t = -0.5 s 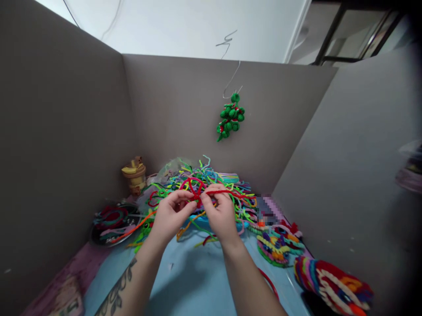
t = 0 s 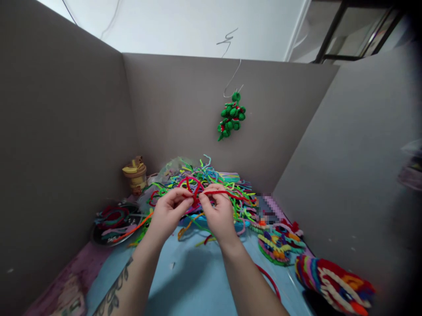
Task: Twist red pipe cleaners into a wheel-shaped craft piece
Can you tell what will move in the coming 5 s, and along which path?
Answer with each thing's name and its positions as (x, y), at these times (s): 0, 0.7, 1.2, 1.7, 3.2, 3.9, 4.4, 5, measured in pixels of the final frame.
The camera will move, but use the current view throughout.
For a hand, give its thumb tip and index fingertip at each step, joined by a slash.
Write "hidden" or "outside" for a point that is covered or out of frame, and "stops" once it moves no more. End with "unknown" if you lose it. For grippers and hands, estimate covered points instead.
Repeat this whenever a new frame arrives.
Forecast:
red pipe cleaner wheel: (192, 189) (177, 182) (182, 183) (194, 193) stops
left hand: (194, 200)/(192, 198) (182, 193)/(178, 187) (183, 195)/(181, 188) (193, 206)/(195, 199) (192, 203)/(191, 195) stops
right hand: (203, 194)/(200, 197) (202, 197)/(201, 204) (212, 191)/(208, 191) (207, 195)/(206, 193) (197, 206)/(197, 208) (196, 207)/(200, 205) (211, 196)/(205, 196) (203, 200)/(197, 198)

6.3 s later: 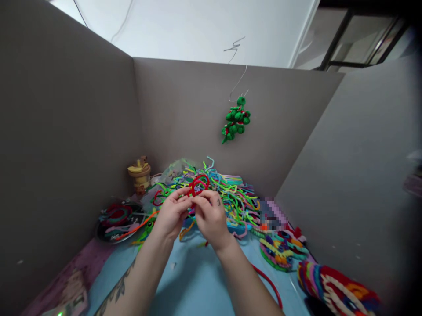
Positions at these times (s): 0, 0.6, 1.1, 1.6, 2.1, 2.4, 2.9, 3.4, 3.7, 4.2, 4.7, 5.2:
red pipe cleaner wheel: (199, 186) (203, 191) (195, 190) (188, 189) (196, 190) (192, 190) (194, 189) (191, 188) (199, 191) (196, 194) (200, 194) (204, 191)
left hand: (195, 201)/(189, 190) (195, 200)/(192, 194) (191, 198)/(186, 189) (187, 193)/(179, 186) (201, 202)/(196, 195) (197, 203)/(199, 199) (198, 204)/(201, 200) (193, 194)/(187, 189) (198, 202)/(195, 197) (198, 206)/(197, 197) (194, 199)/(188, 184) (203, 209)/(204, 207)
right hand: (199, 206)/(189, 200) (199, 207)/(190, 205) (193, 219)/(184, 221) (198, 216)/(186, 218) (205, 198)/(202, 199) (204, 199)/(200, 200) (204, 202)/(202, 207) (201, 211)/(193, 204) (205, 202)/(203, 204) (202, 203)/(202, 199) (206, 194)/(206, 201) (210, 191)/(209, 199)

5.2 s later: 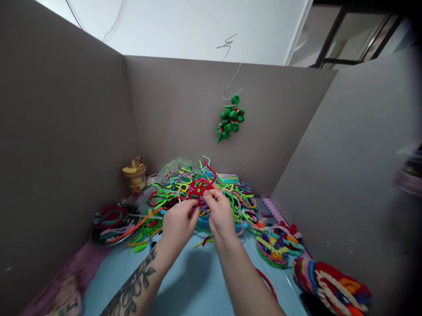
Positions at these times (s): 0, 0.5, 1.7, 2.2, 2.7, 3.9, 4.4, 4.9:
red pipe cleaner wheel: (200, 190) (199, 191) (199, 201) (194, 198) (195, 198) (195, 197) (197, 194) (191, 191)
left hand: (199, 209)/(200, 207) (197, 209)/(200, 206) (193, 201)/(193, 195) (190, 197)/(188, 191) (191, 199)/(191, 192) (187, 195)/(187, 190) (188, 194)/(185, 188) (186, 193)/(181, 187)
right hand: (205, 191)/(205, 199) (208, 190)/(207, 198) (218, 192)/(210, 188) (208, 193)/(207, 190) (202, 194)/(205, 192) (192, 214)/(192, 209) (194, 201)/(201, 186) (191, 206)/(186, 202)

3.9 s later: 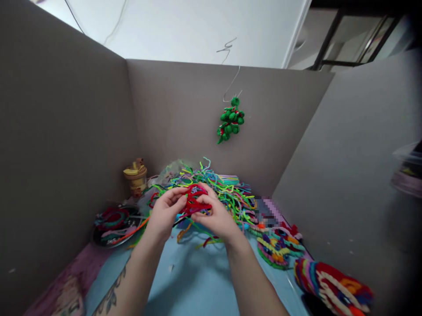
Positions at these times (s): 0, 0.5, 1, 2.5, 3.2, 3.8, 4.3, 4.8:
left hand: (189, 197)/(188, 191) (189, 195)/(187, 189) (187, 194)/(182, 188) (194, 198)/(190, 194) (197, 201)/(194, 197) stops
right hand: (193, 215)/(193, 210) (195, 202)/(202, 188) (192, 207)/(187, 203) (205, 200)/(203, 199) (203, 199)/(201, 200) (206, 196)/(203, 196) (199, 198)/(202, 200) (204, 201)/(206, 211)

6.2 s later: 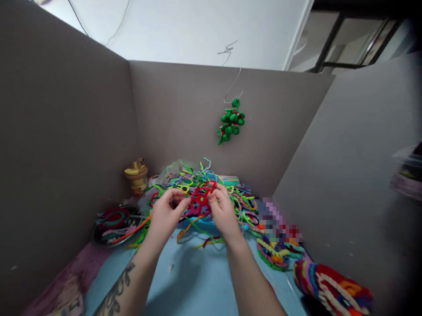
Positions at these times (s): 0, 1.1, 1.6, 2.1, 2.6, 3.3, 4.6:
red pipe cleaner wheel: (200, 200) (191, 195) (192, 197) (195, 196) (198, 194) (199, 197) (197, 200)
left hand: (191, 199)/(186, 196) (195, 207)/(197, 204) (195, 208)/(197, 206) (190, 201)/(186, 196) (197, 205)/(193, 199) (194, 201)/(187, 195) (194, 206)/(191, 200)
right hand: (210, 192)/(207, 203) (200, 203)/(196, 205) (202, 205)/(199, 208) (211, 199)/(208, 207) (204, 197)/(205, 203) (216, 196)/(211, 189) (201, 206)/(202, 210)

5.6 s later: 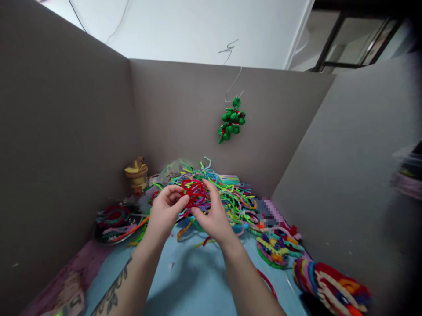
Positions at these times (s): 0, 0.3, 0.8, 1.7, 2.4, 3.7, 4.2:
red pipe cleaner wheel: (193, 192) (192, 192) (184, 186) (194, 190) (199, 193) (198, 191) (195, 195)
left hand: (190, 197)/(183, 192) (189, 196)/(182, 190) (182, 191)/(174, 187) (193, 201)/(188, 190) (195, 204)/(194, 196) (192, 196)/(185, 191) (195, 203)/(192, 197)
right hand: (194, 206)/(201, 181) (194, 208)/(188, 203) (177, 237)/(168, 245) (202, 199)/(198, 199) (203, 201)/(202, 203) (195, 210)/(190, 209) (202, 205)/(200, 209)

